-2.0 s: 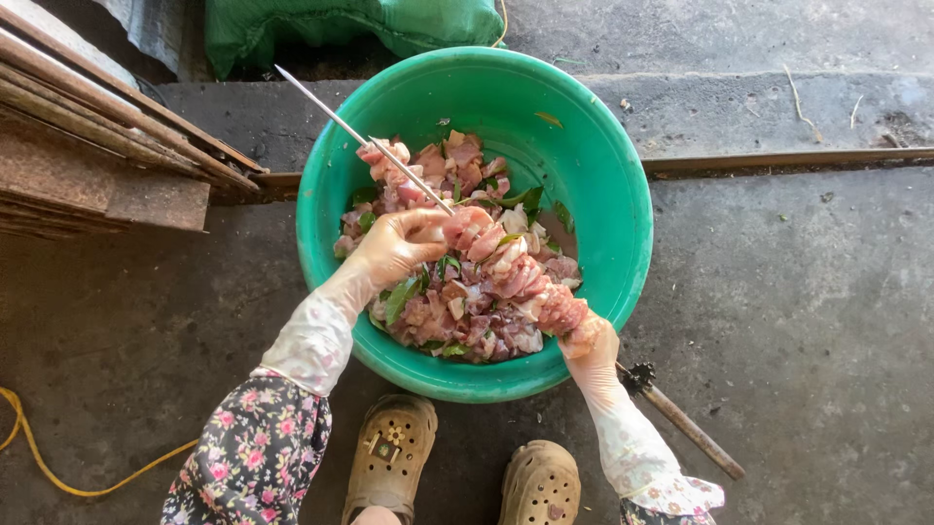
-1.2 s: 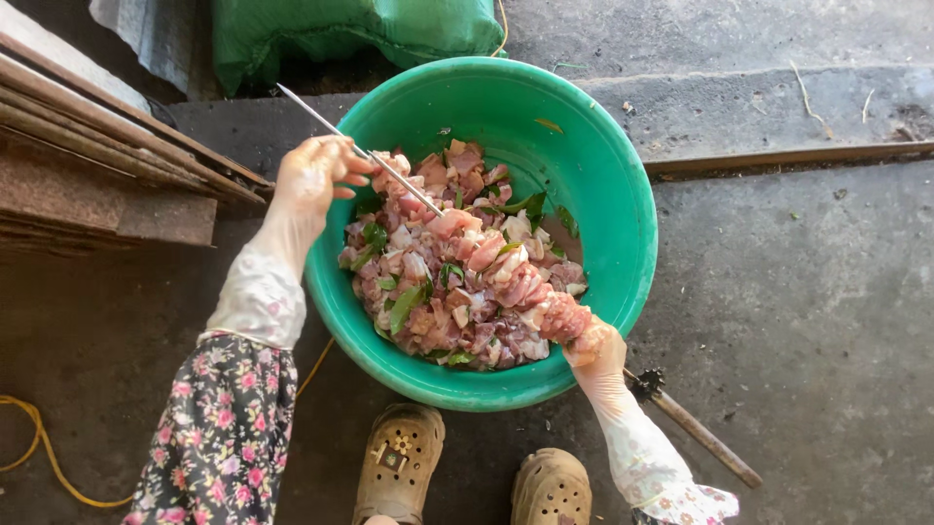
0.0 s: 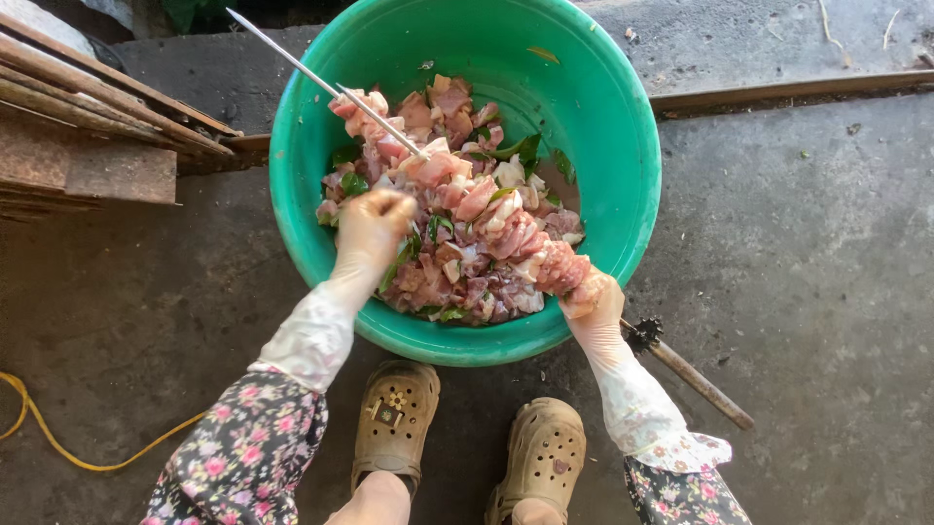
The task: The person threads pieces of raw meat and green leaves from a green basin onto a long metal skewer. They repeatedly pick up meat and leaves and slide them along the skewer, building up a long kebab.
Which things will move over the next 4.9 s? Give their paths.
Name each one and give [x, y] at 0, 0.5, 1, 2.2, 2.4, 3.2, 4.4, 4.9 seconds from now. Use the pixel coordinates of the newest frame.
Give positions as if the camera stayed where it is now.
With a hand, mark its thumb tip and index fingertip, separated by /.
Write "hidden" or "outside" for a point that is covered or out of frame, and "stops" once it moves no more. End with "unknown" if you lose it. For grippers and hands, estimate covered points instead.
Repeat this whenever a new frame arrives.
pale pink meat chunk: [433, 163] [428, 169] [430, 163] [440, 169] [441, 170] [446, 180] hidden hidden
small green leaf: hidden hidden hidden [340, 130] [332, 98] hidden [396, 161] [436, 164]
pink meat chunk: hidden hidden hidden [356, 141] [346, 121] [354, 96] [381, 175] [344, 85]
left hand: [413, 199]/[410, 203] [434, 238]/[436, 231] [485, 249]/[482, 249] [357, 134]/[352, 111] [328, 102]/[329, 89] [342, 113]/[351, 81] [379, 162]/[393, 166] [336, 64]/[350, 76]

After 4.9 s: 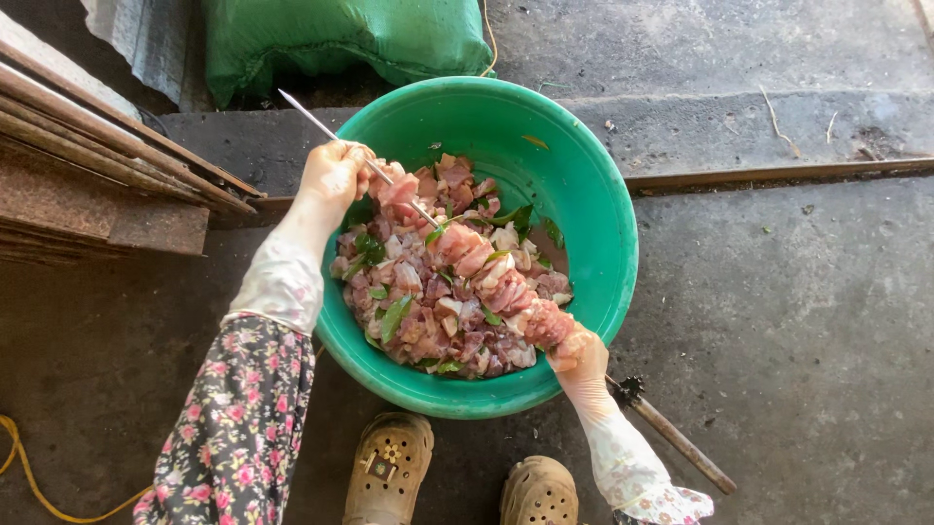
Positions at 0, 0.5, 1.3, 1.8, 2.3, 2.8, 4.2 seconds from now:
pink meat chunk: [365, 163] [368, 171] [453, 234] [461, 243] [440, 237] [447, 233] [443, 245]
broad green leaf: [395, 316] [395, 316] [395, 316] [395, 316] [395, 316] hidden [404, 295]
left hand: [360, 147]/[370, 157] [362, 149]/[371, 160] [440, 235]/[454, 227] [448, 232]/[465, 241] [390, 229]/[405, 239] [378, 306]/[376, 299] [406, 301]/[405, 274]

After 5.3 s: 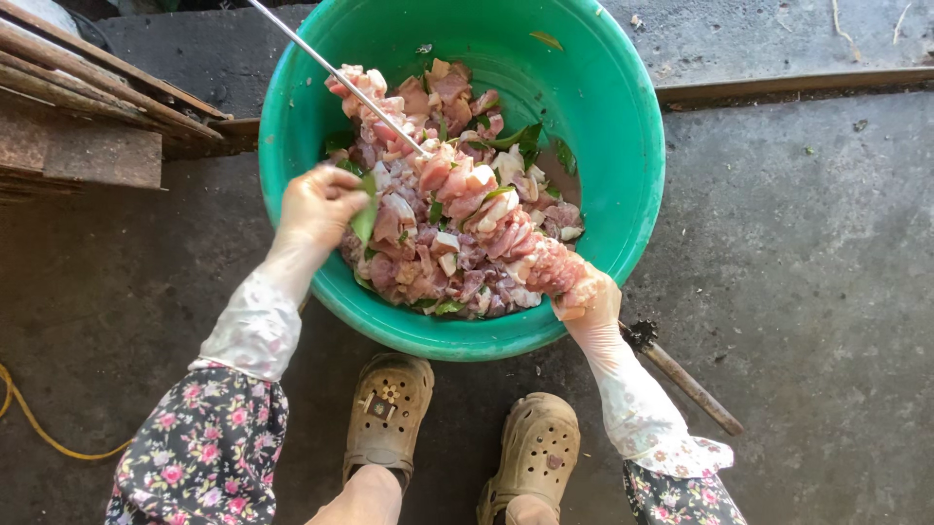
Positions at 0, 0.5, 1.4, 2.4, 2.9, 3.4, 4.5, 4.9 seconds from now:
long metal skewer loaded with meat: [498, 222] [500, 223] [510, 227] [507, 228] [507, 228] [500, 220] [515, 220] [520, 224]
broad green leaf: [365, 211] [386, 219] [320, 97] [323, 61] [351, 82] [434, 160] [440, 156] [444, 149]
pink meat chunk: hidden hidden [325, 85] [333, 57] [345, 67] [427, 144] [439, 142] [440, 140]
pink meat chunk: hidden hidden hidden hidden hidden hidden [362, 163] [349, 90]
left hand: [365, 198]/[362, 185] [380, 221]/[391, 203] [321, 89]/[323, 66] [329, 66]/[330, 45] [345, 76]/[339, 47] [394, 163]/[403, 140] [365, 147]/[374, 153] [346, 80]/[341, 69]
right hand: [550, 284]/[560, 257] [551, 279]/[559, 256] [554, 276]/[559, 245] [553, 283]/[560, 247] [554, 282]/[562, 252] [552, 277]/[558, 260] [562, 265]/[569, 260] [563, 272]/[567, 253]

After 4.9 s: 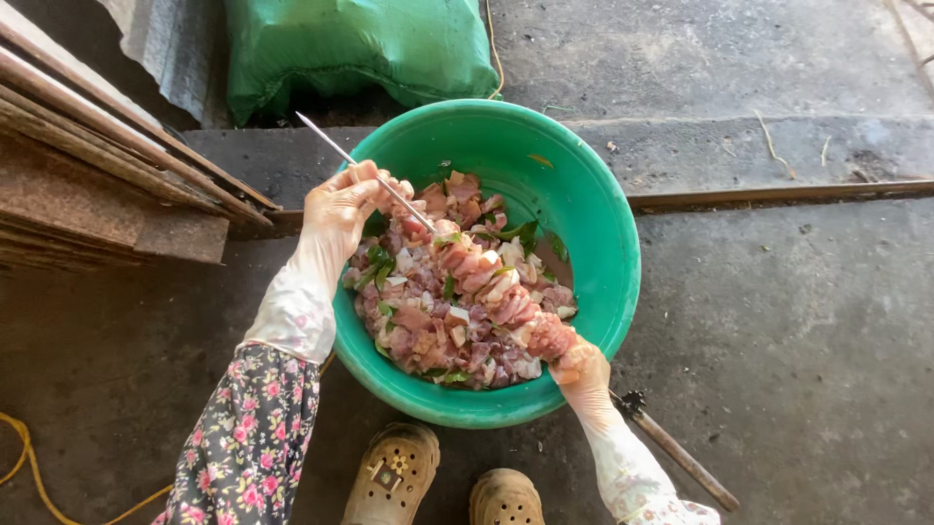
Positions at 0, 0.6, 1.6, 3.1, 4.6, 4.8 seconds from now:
pink meat chunk: [378, 190] [387, 191] [441, 228] hidden hidden hidden
meat chunk with green leaf: hidden hidden hidden [379, 168] [425, 235] [424, 230]
left hand: [376, 182]/[374, 174] [399, 195]/[392, 182] [379, 270]/[379, 267] [383, 175]/[385, 159] [440, 329]/[441, 325] [426, 336]/[426, 332]
right hand: [550, 351]/[553, 333] [547, 352]/[550, 332] [555, 358]/[563, 360] [553, 356]/[561, 348] [546, 368]/[553, 353] [547, 366]/[552, 350]

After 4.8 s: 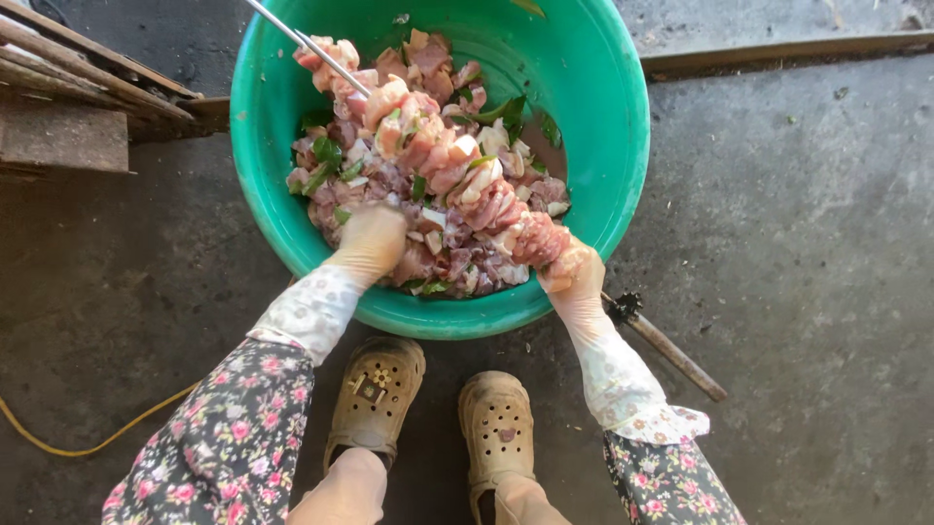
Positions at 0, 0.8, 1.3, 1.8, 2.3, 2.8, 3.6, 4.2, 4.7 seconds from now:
long metal skewer loaded with meat: [485, 197] [487, 195] [489, 192] [477, 194] [490, 195] [489, 193] [481, 197] [486, 197] [479, 177]
small pink meat chunk: hidden [313, 42] [375, 94] [372, 106] hidden hidden hidden hidden hidden
pale pink meat chunk: hidden hidden hidden [368, 183] [298, 51] [370, 86] [371, 98] [372, 105] hidden
left hand: [403, 233]/[403, 227] [316, 29]/[324, 22] [423, 216]/[427, 203] [367, 183]/[378, 162] [300, 49]/[295, 31] [382, 97]/[386, 83] [360, 90]/[368, 91] [449, 229]/[448, 229] [397, 208]/[407, 196]

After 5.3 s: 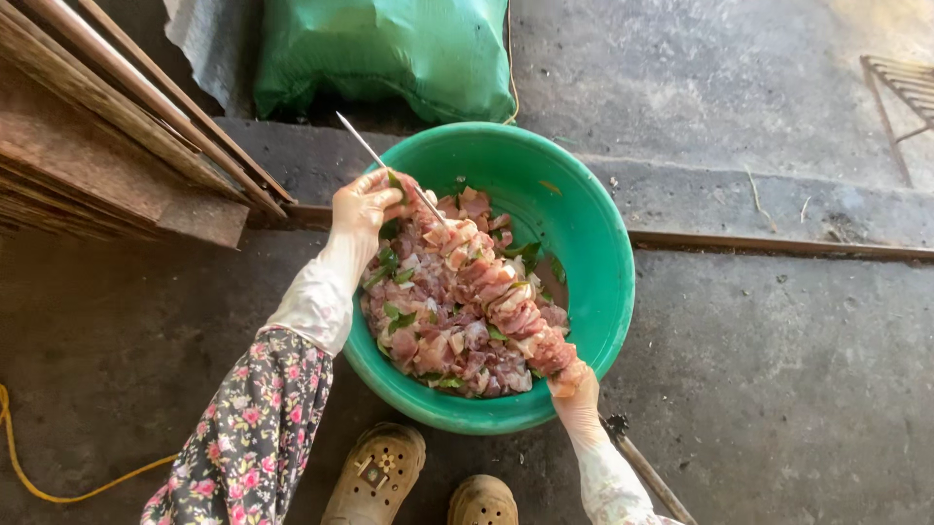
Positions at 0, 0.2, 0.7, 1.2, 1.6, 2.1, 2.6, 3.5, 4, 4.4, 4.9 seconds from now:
meat chunk with narrow leaf: [398, 187] [396, 177] [434, 210] [454, 215] [461, 206] [443, 206] [444, 216] [425, 203] [421, 206] [422, 207] [428, 212]
left hand: [400, 190]/[405, 178] [396, 184]/[405, 175] [438, 212]/[447, 198] [478, 217]/[466, 218] [477, 201]/[474, 213] [490, 230]/[505, 245] [558, 354]/[578, 330] [426, 352]/[448, 345] [432, 347]/[430, 345] [441, 371]/[445, 365] [441, 323]/[443, 318]
right hand: [550, 368]/[556, 370] [549, 368]/[556, 363] [548, 368]/[555, 364] [540, 363]/[548, 349] [540, 366]/[546, 360] [538, 367]/[547, 352] [541, 367]/[543, 366] [548, 373]/[556, 367] stops

